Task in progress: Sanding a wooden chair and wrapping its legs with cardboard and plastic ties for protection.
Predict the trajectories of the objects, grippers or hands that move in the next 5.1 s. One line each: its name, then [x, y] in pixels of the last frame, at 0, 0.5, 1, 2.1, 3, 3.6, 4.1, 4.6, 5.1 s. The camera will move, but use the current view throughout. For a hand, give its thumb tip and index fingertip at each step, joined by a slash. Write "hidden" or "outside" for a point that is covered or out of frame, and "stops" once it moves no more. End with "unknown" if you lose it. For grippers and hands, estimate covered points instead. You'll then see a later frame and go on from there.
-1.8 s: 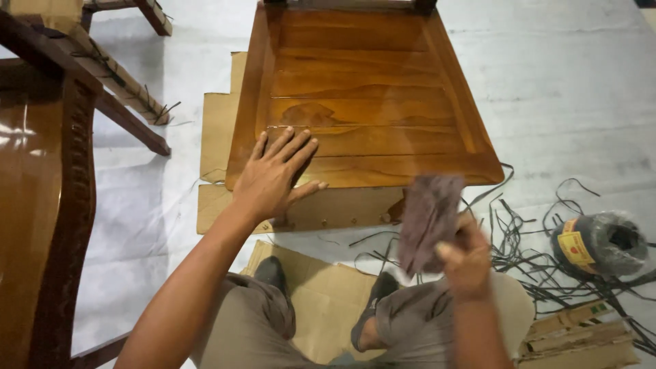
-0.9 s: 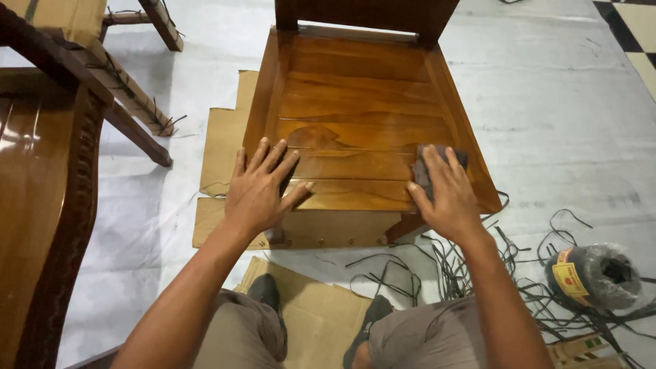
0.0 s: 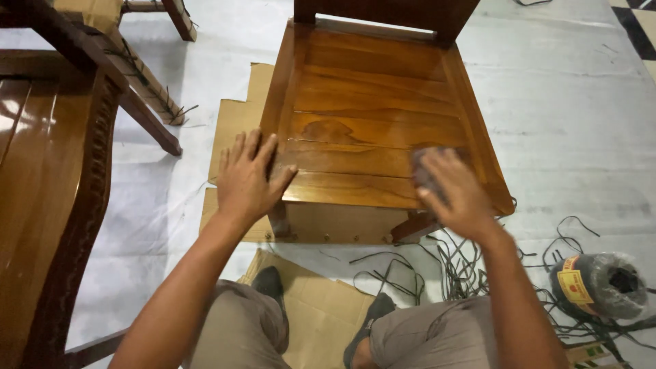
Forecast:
dark gray-purple sanding pad: [435, 172] [357, 159] [332, 131] [363, 173] [421, 161] [466, 167] [396, 164] [445, 138] [456, 173]
left hand: [294, 169]/[271, 135] [288, 167]/[261, 129] [252, 148]/[248, 125] [235, 141]/[244, 122] [329, 202]/[326, 153] stops
right hand: [423, 193]/[427, 157] [335, 180]/[351, 141] [306, 148]/[318, 112] [339, 186]/[349, 153] [403, 168]/[415, 138] [447, 171]/[460, 143] [377, 192]/[384, 152] [415, 139]/[436, 115] [435, 188]/[445, 154]

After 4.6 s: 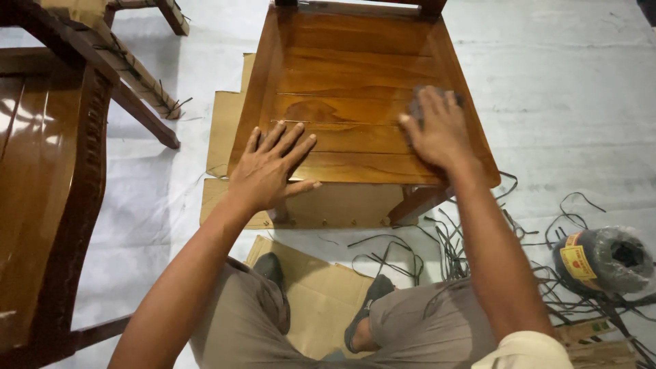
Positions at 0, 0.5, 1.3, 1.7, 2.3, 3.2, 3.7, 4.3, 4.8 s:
dark gray-purple sanding pad: [433, 113] [443, 148] [464, 152] [457, 113] [417, 82] [339, 97] [352, 57] [317, 29] [316, 21]
left hand: [319, 186]/[313, 136] [314, 187]/[310, 137] [305, 170]/[309, 139] [311, 147]/[311, 105] [319, 138]/[315, 95] [308, 135]/[292, 98] [312, 130]/[295, 95] stops
right hand: [401, 116]/[423, 90] [422, 164]/[432, 129] [442, 167]/[454, 134] [437, 123]/[453, 94] [407, 111]/[404, 72] [334, 133]/[326, 93] [332, 76]/[338, 44] [306, 44]/[306, 18] [294, 27]/[311, 6]

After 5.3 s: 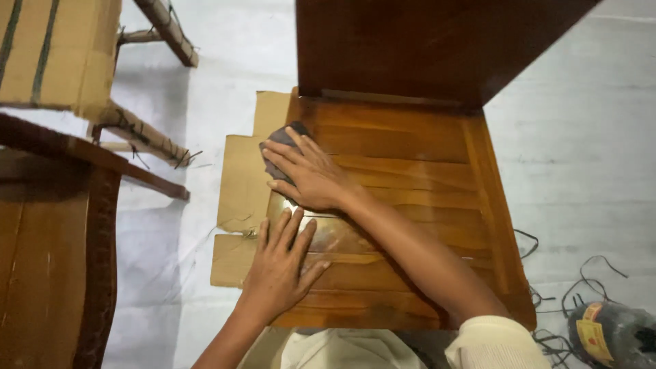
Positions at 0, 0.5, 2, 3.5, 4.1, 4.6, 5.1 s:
dark gray-purple sanding pad: [285, 152] [419, 131] [462, 181] [464, 96] [443, 66] outside [363, 88]
left hand: [326, 264]/[310, 221] [329, 251]/[312, 227] [416, 211]/[412, 168] [411, 181]/[394, 146] stops
right hand: [271, 184]/[266, 150] [399, 138]/[410, 112] [440, 187]/[453, 161] [458, 120]/[436, 106] [422, 99]/[414, 80] [432, 35]/outside [379, 112]/[355, 104]

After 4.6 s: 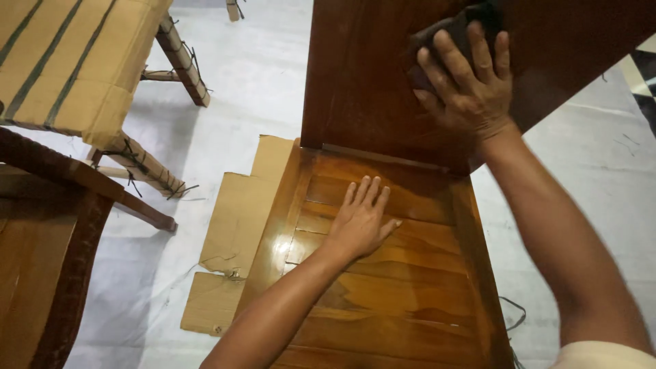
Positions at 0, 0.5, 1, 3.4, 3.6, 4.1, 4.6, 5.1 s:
dark gray-purple sanding pad: [454, 46] [359, 127] [344, 51] hidden [468, 8] [521, 56] [562, 92] [516, 112]
right hand: [425, 89]/[425, 55] [372, 151]/[350, 141] [335, 86]/[320, 62] unknown

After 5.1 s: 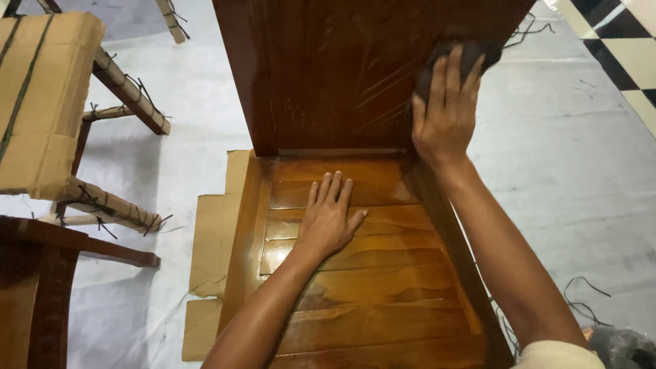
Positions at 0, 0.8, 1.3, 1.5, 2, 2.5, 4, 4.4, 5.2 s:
dark gray-purple sanding pad: [453, 72] [440, 21] [394, 15] [344, 19] [293, 162] [355, 159] [358, 175] [406, 193] [390, 181]
left hand: [364, 210]/[346, 177] [367, 207]/[349, 174] [367, 208]/[348, 174] [366, 207]/[347, 174] [383, 236]/[376, 225] [373, 228]/[361, 220] [344, 179]/[342, 158] [347, 197]/[342, 176] [282, 287]/[275, 243]
right hand: [417, 94]/[441, 58] [395, 56]/[431, 6] [359, 66]/[364, 11] [324, 52]/outside [295, 191]/[281, 165] [347, 176]/[347, 152] [335, 207]/[344, 186] [386, 213]/[397, 183] [367, 198]/[382, 167]

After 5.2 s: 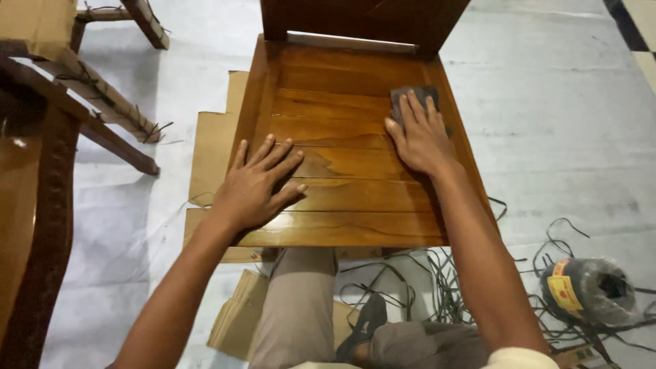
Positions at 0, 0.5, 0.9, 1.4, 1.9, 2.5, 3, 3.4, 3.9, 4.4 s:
dark gray-purple sanding pad: [413, 109] [286, 113] [280, 180] [382, 129] [309, 107] [271, 66] [279, 177] [434, 196] [466, 241] [377, 269]
left hand: [303, 191]/[298, 151] [280, 169]/[270, 128] [260, 167]/[260, 132] [267, 163]/[265, 135] [275, 167]/[272, 152] [280, 165]/[273, 141] [269, 183]/[267, 141] [297, 233]/[290, 184] [326, 240]/[306, 205] [309, 237]/[309, 210]
right hand: [388, 122]/[404, 96] [273, 155]/[266, 110] [264, 228]/[263, 199] [361, 147]/[371, 116] [300, 136]/[300, 105] [256, 93]/[258, 66] [250, 225]/[248, 193] [408, 223]/[426, 184] [457, 266]/[458, 237] [380, 267]/[378, 253]

